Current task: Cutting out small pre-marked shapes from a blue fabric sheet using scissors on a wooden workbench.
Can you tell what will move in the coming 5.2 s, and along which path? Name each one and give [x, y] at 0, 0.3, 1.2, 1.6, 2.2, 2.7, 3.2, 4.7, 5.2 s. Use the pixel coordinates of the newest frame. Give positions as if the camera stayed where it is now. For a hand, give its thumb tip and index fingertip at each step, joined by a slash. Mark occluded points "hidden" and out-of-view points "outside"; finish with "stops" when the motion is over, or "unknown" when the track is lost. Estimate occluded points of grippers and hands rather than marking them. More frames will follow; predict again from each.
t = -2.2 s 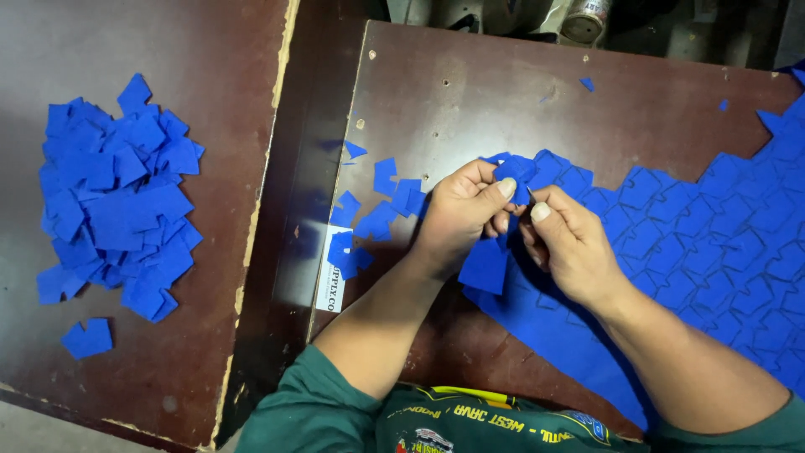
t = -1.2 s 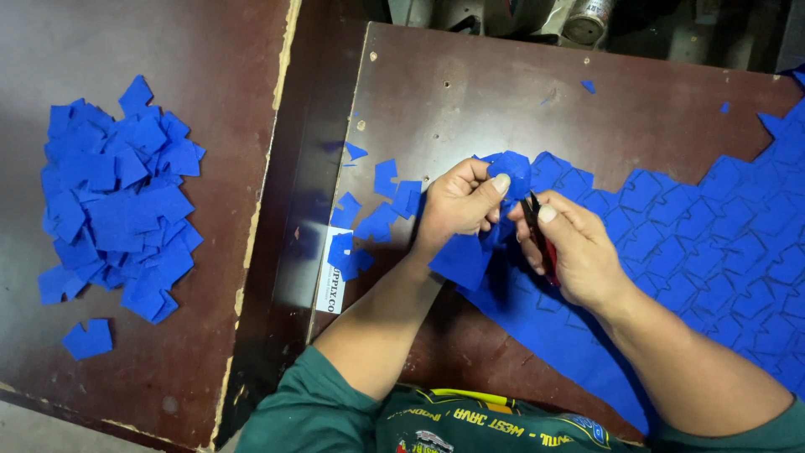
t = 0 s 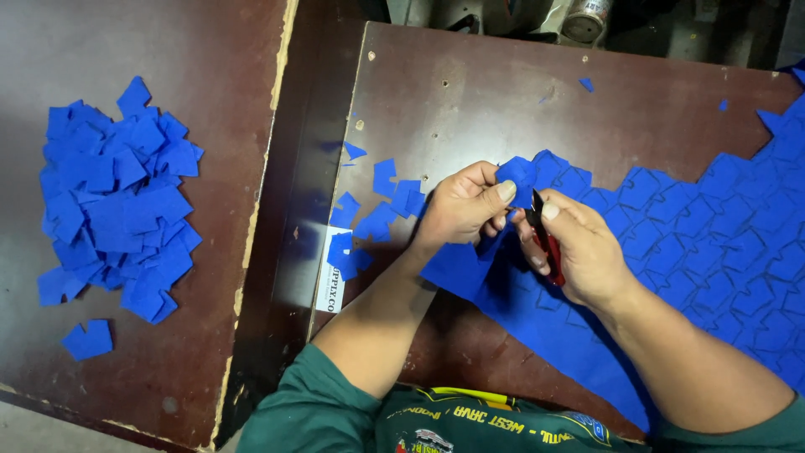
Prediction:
red-handled thread snips: [545, 237] [534, 220] [529, 213] [528, 214] [547, 216] [560, 209] [535, 226] [530, 217] [529, 207]
left hand: [514, 186]/[511, 190] [515, 185]/[509, 188] [520, 188]/[514, 194] [519, 188]/[514, 193] [511, 199]/[502, 199] [513, 203]/[507, 205] [510, 213]/[510, 210] [501, 186]/[503, 186] [504, 189]/[507, 191]
right hand: [540, 203]/[516, 226] [536, 206]/[516, 225] [533, 206]/[517, 218] [535, 206]/[520, 217] [522, 224]/[531, 218] [527, 214]/[533, 208] [518, 229]/[530, 228] [534, 223]/[520, 207] [535, 210]/[514, 208]

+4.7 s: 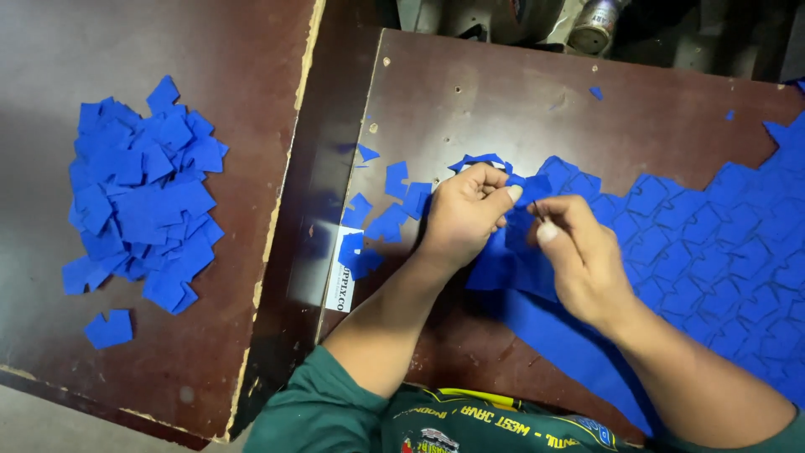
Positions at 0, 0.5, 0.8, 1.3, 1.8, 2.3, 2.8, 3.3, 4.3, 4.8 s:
left hand: [512, 189]/[514, 190] [515, 193]/[518, 194] [515, 190]/[521, 191] [519, 190]/[524, 191] [517, 191]/[524, 191] [519, 194]/[523, 194] [520, 198]/[523, 197] [518, 198]/[524, 193] [517, 195]/[530, 183] [516, 193]/[527, 182]
right hand: [545, 226]/[531, 210] [545, 213]/[525, 212] stops

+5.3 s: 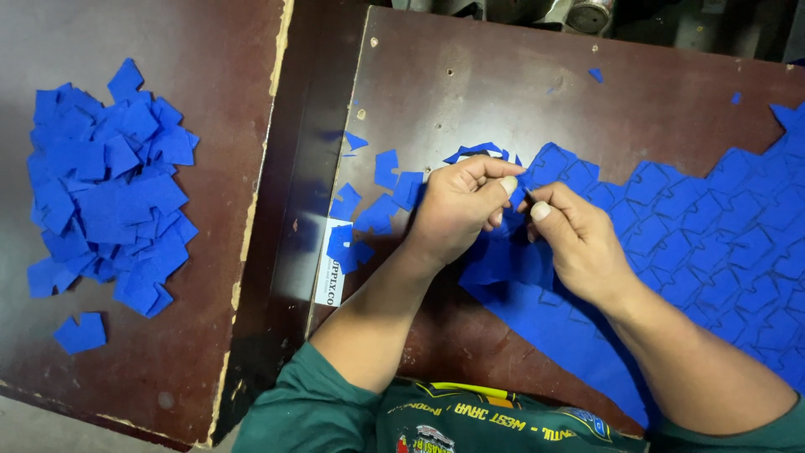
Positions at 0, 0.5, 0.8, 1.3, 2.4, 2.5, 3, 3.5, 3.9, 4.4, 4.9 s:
red-handled thread snips: [531, 204] [532, 202] [534, 201] [590, 189] [577, 203] [581, 200] [563, 217] [544, 236] [545, 237] [547, 234] [534, 208]
left hand: [510, 181]/[522, 169] [510, 185]/[522, 173] [510, 184]/[520, 174] [513, 200]/[528, 187] [516, 183]/[516, 185] [515, 182]/[516, 183] [512, 178]/[512, 174] [512, 179]/[517, 177] [518, 181]/[522, 185] [518, 181]/[520, 187] [518, 185]/[520, 193]
right hand: [534, 202]/[517, 210] [536, 201]/[521, 211] [535, 201]/[521, 210] [555, 196]/[554, 169] [535, 201]/[542, 192] [548, 195]/[546, 185] [583, 222]/[557, 202] [538, 205]/[516, 227] [536, 203]/[521, 235] [537, 201]/[526, 235] [529, 205]/[523, 237]

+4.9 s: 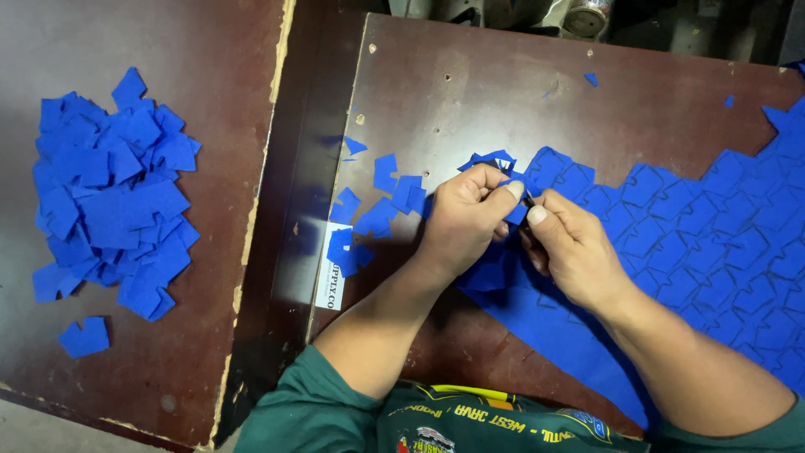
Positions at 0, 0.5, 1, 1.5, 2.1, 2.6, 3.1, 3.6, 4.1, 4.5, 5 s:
blue marked fabric sheet: [687, 266] [686, 265] [686, 267] [685, 266] [685, 266] [688, 272] [698, 277] [690, 275] [710, 282] [721, 272] [709, 270]
red-handled thread snips: [531, 211] [532, 208] [534, 205] [536, 205] [542, 199] [552, 217] [559, 212] [615, 168] [616, 193] [664, 221] [670, 216]
small blue fabric pentagon: [516, 203] [517, 204] [518, 205] [519, 209] [518, 210] [486, 168] [419, 206] stops
left hand: [515, 189]/[517, 196] [516, 188]/[520, 196] [518, 190]/[522, 198] [519, 196]/[520, 205] [517, 194]/[519, 200] [477, 178]/[483, 155] [429, 157]/[404, 125] [476, 208]/[491, 182] [508, 220]/[528, 192] [532, 284]/[541, 230] [531, 286]/[523, 250]
right hand: [526, 209]/[520, 240] [528, 207]/[519, 235] [531, 206]/[520, 233] [533, 205]/[519, 228] [546, 195]/[528, 212] [551, 182]/[528, 192] [558, 176]/[534, 183] [599, 174]/[625, 178] [611, 200]/[630, 185] [657, 223]/[681, 219] [659, 218]/[687, 211]

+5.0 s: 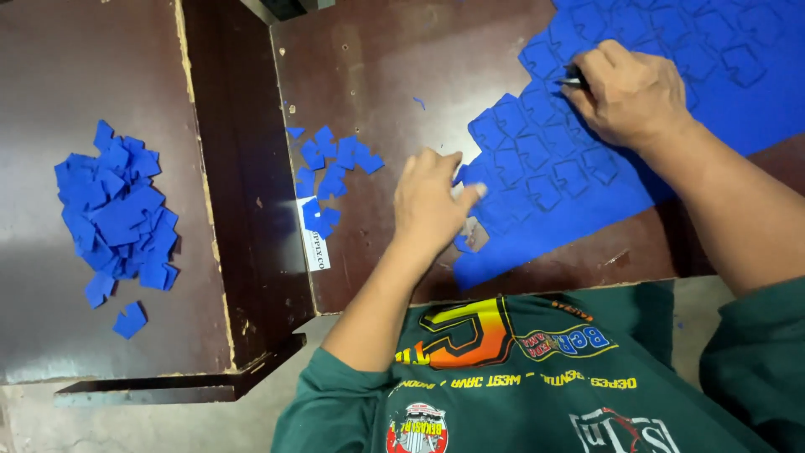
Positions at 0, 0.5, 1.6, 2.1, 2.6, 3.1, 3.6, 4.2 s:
blue marked fabric sheet: [616, 107] [609, 104] [575, 101] [534, 98] [542, 96] [526, 97] stops
red-handled thread snips: [574, 79] [592, 75] [624, 83] hidden hidden hidden hidden hidden
left hand: [475, 185]/[459, 159] [476, 174]/[468, 170] [516, 185]/[492, 135] [508, 180]/[487, 129] [510, 161]/[484, 113] [518, 183]/[501, 128] [453, 175]/[451, 147] [494, 170]/[485, 174]
right hand: [566, 86]/[584, 68] [587, 84]/[612, 75] [617, 97]/[631, 62] [604, 27]/outside [584, 85]/[585, 52] [567, 50]/[556, 26] [561, 106]/[556, 78] [565, 94]/[565, 64]

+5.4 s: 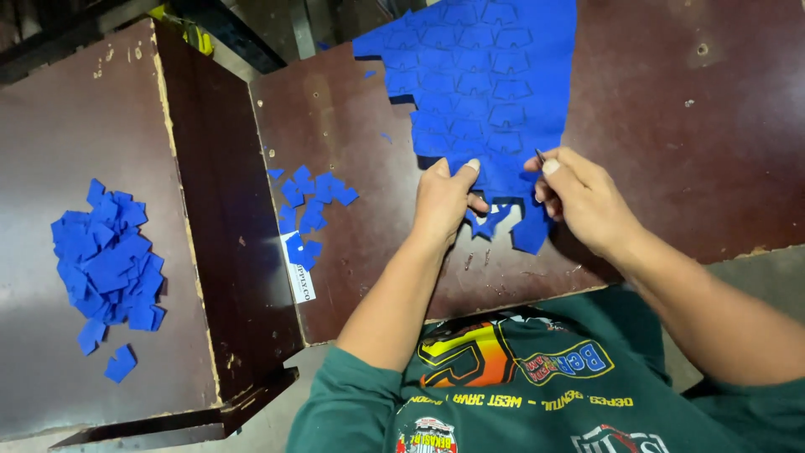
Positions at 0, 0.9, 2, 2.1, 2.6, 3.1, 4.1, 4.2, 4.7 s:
blue marked fabric sheet: [484, 88] [502, 85] [537, 57] [538, 56] [533, 63] [530, 60] stops
red-handled thread snips: [543, 166] [527, 221] [550, 161] [552, 160] [553, 159] [554, 158] [554, 156] [551, 164] [554, 194]
left hand: [476, 162]/[475, 173] [494, 152]/[493, 172] [539, 125]/[544, 144] [539, 125]/[544, 144] [536, 128]/[541, 143] [534, 129]/[539, 146] [531, 131]/[536, 149] [527, 133]/[530, 151] [531, 133]/[530, 156]
right hand: [547, 165]/[529, 169] [516, 196]/[502, 209] [552, 163]/[531, 170] [553, 163]/[532, 168] [552, 162]/[534, 166] [552, 163]/[534, 166] [553, 158]/[533, 169] [553, 163]/[531, 177] [555, 169]/[535, 173]

